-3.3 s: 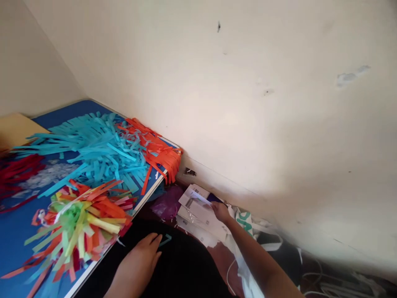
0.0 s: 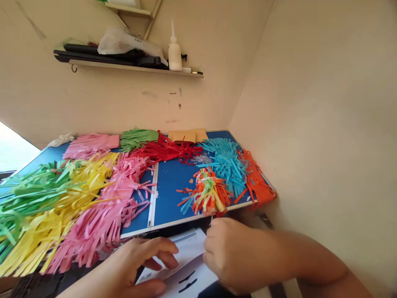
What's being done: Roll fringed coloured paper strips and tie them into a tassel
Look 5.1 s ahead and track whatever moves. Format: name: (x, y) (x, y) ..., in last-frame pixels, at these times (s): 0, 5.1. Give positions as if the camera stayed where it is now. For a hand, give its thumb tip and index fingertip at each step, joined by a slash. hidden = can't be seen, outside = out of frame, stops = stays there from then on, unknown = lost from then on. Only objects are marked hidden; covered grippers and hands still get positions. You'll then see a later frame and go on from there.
white printed tassel packaging sleeve: (180, 265) (173, 232)
right hand: (218, 273)/(221, 266) (179, 256)/(181, 249)

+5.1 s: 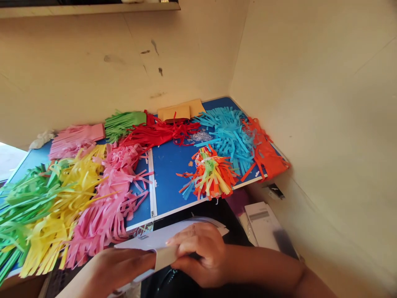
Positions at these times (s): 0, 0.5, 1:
white printed tassel packaging sleeve: (164, 240) (165, 246) (193, 229)
right hand: (174, 270)/(177, 259) (176, 263)/(184, 257) (222, 208)/(219, 209)

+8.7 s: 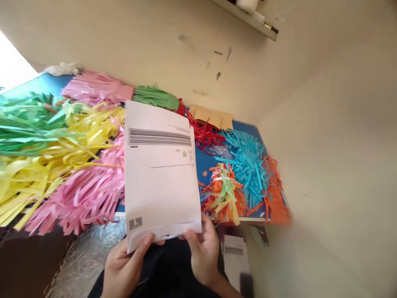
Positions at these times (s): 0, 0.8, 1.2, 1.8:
white printed tassel packaging sleeve: (161, 175) outside (222, 261) (211, 251)
left hand: (151, 239)/(153, 240) (217, 279)/(207, 279) (224, 246)/(221, 246) (184, 218)/(195, 217)
right hand: (190, 230)/(197, 214) (253, 276)/(239, 254) (256, 229)/(249, 226) (229, 230)/(223, 228)

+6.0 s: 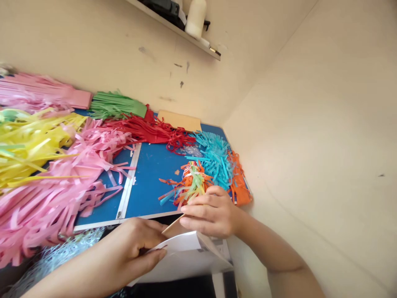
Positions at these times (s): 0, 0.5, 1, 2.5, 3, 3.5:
white printed tassel packaging sleeve: hidden (185, 261) hidden (180, 235) (156, 232) (182, 166)
brown cardboard sheet: (177, 228) (180, 231) hidden (139, 287) (132, 174) (128, 106)
right hand: (190, 223)/(181, 226) (188, 219)/(178, 223) (218, 182)/(215, 188) (206, 212)/(216, 205) (211, 221)/(215, 203) (183, 191)/(176, 187)

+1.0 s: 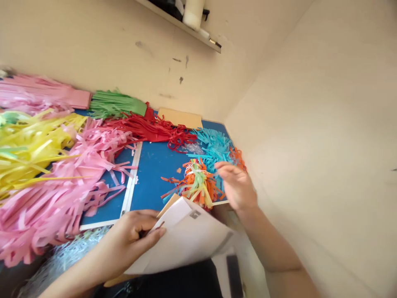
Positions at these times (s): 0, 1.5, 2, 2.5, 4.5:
white printed tassel packaging sleeve: hidden (183, 235) (158, 233) (184, 165) (159, 161)
brown cardboard sheet: hidden (143, 288) (132, 175) (126, 105) (115, 115)
right hand: (220, 182)/(218, 188) (209, 212)/(219, 204) (214, 221)/(218, 202) (185, 191)/(178, 187) (180, 200)/(185, 181)

